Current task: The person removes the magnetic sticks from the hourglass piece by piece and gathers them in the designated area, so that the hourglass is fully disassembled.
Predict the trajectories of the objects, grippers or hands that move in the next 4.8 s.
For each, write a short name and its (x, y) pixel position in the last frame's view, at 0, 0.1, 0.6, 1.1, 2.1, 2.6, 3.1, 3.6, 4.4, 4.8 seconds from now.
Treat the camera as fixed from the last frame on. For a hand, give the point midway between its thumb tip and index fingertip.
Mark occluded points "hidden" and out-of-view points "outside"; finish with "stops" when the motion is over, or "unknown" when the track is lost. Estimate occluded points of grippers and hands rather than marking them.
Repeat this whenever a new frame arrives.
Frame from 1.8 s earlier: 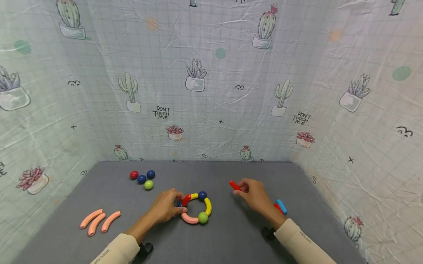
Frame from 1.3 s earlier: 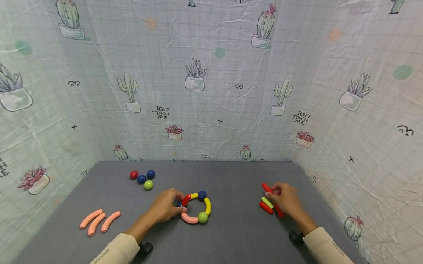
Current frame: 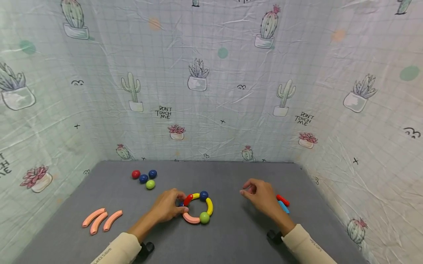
red straight magnetic stick: (188, 199) (188, 199) (188, 199) (188, 199) (214, 189) (246, 190) (268, 195) stops
right hand: (240, 192) (231, 193) (194, 199) (184, 202) (213, 192) (247, 192) (269, 198) (230, 200) (189, 224) (190, 223)

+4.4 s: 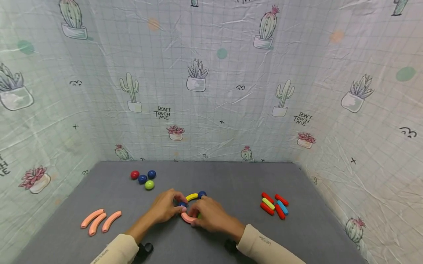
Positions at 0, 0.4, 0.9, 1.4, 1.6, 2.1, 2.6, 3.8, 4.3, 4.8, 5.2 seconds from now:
pink curved magnetic stick: (188, 219) (188, 221) (189, 221) (193, 218) (193, 220) (192, 222) (179, 224) hidden (123, 220) stops
green magnetic ball: (201, 216) (200, 215) (203, 215) (203, 212) (203, 213) (201, 215) (202, 215) (199, 218) (193, 222) (194, 219) (193, 222)
yellow curved magnetic stick: (192, 197) (190, 195) (189, 194) (189, 194) (189, 194) (189, 193) (189, 193) (190, 194) (196, 195) (201, 193) (204, 193)
dark blue magnetic ball: (182, 205) (180, 202) (178, 203) (178, 201) (179, 200) (179, 201) (179, 201) (179, 200) (184, 197) (189, 194) (193, 193)
left hand: (184, 208) (183, 204) (185, 206) (194, 222) (193, 223) (192, 226) (181, 227) (147, 211) (189, 219) (196, 224) (195, 226)
right hand: (188, 224) (189, 223) (196, 218) (201, 213) (200, 214) (198, 216) (199, 216) (203, 216) (198, 221) (201, 220) (200, 218)

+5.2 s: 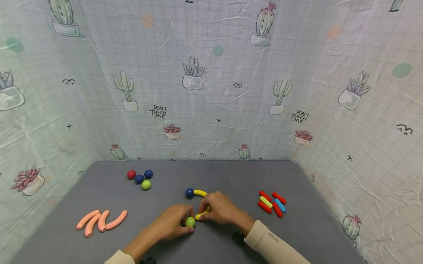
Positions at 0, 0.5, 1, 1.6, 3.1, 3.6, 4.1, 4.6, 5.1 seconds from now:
green magnetic ball: (190, 222) (172, 205) (146, 187) (136, 187) stops
yellow curved magnetic stick: (204, 214) (205, 214) (202, 216) (200, 215) (203, 215) (172, 212) (133, 212) (133, 213) (127, 220)
dark blue magnetic ball: hidden (209, 201) (208, 203) (208, 204) (208, 207) (207, 207) (204, 209) (201, 212) (198, 215)
yellow curved magnetic stick: (201, 193) (201, 193) (201, 193) (202, 193) (203, 194) (203, 195) (203, 195) (203, 199) (203, 204)
left hand: (192, 226) (174, 208) (148, 189) (135, 187) (200, 218) (172, 214) (134, 214) (143, 210) (170, 210)
right hand: (197, 218) (206, 201) (204, 203) (204, 204) (203, 206) (204, 206) (203, 206) (196, 212) (201, 209)

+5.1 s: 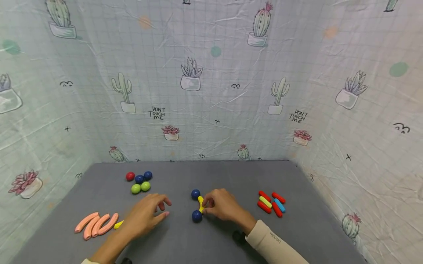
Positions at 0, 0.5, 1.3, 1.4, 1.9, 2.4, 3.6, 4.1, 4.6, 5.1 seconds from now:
dark blue magnetic ball: (197, 216) (192, 215) (191, 213) (189, 213) (165, 202) (139, 187) (129, 187) stops
yellow curved magnetic stick: (202, 205) (201, 209) (201, 215) (201, 215) (204, 215) (203, 217) (200, 217) (203, 218) (201, 219) (170, 216)
dark blue magnetic ball: (196, 194) (206, 195) (210, 199) (210, 200) (213, 202) (214, 204) hidden (212, 210) (211, 213) (210, 212)
left hand: (169, 212) (191, 214) (194, 217) (193, 216) (169, 204) (143, 188) (159, 189) (198, 215) (202, 220) (173, 218)
right hand: (200, 210) (197, 216) (200, 218) (200, 218) (205, 205) (206, 207) (204, 208) (206, 211) (207, 215) (205, 214)

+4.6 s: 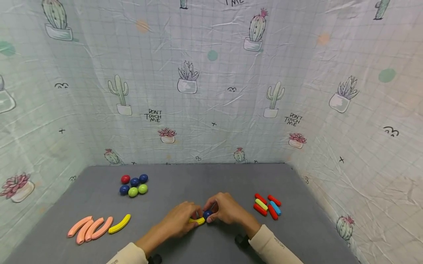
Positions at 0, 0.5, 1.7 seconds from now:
yellow curved magnetic stick: (198, 221) (166, 219) (134, 218)
dark blue magnetic ball: (208, 216) (206, 215) (166, 199)
left hand: (198, 223) (169, 221) (133, 220)
right hand: (203, 217) (202, 217) (161, 202)

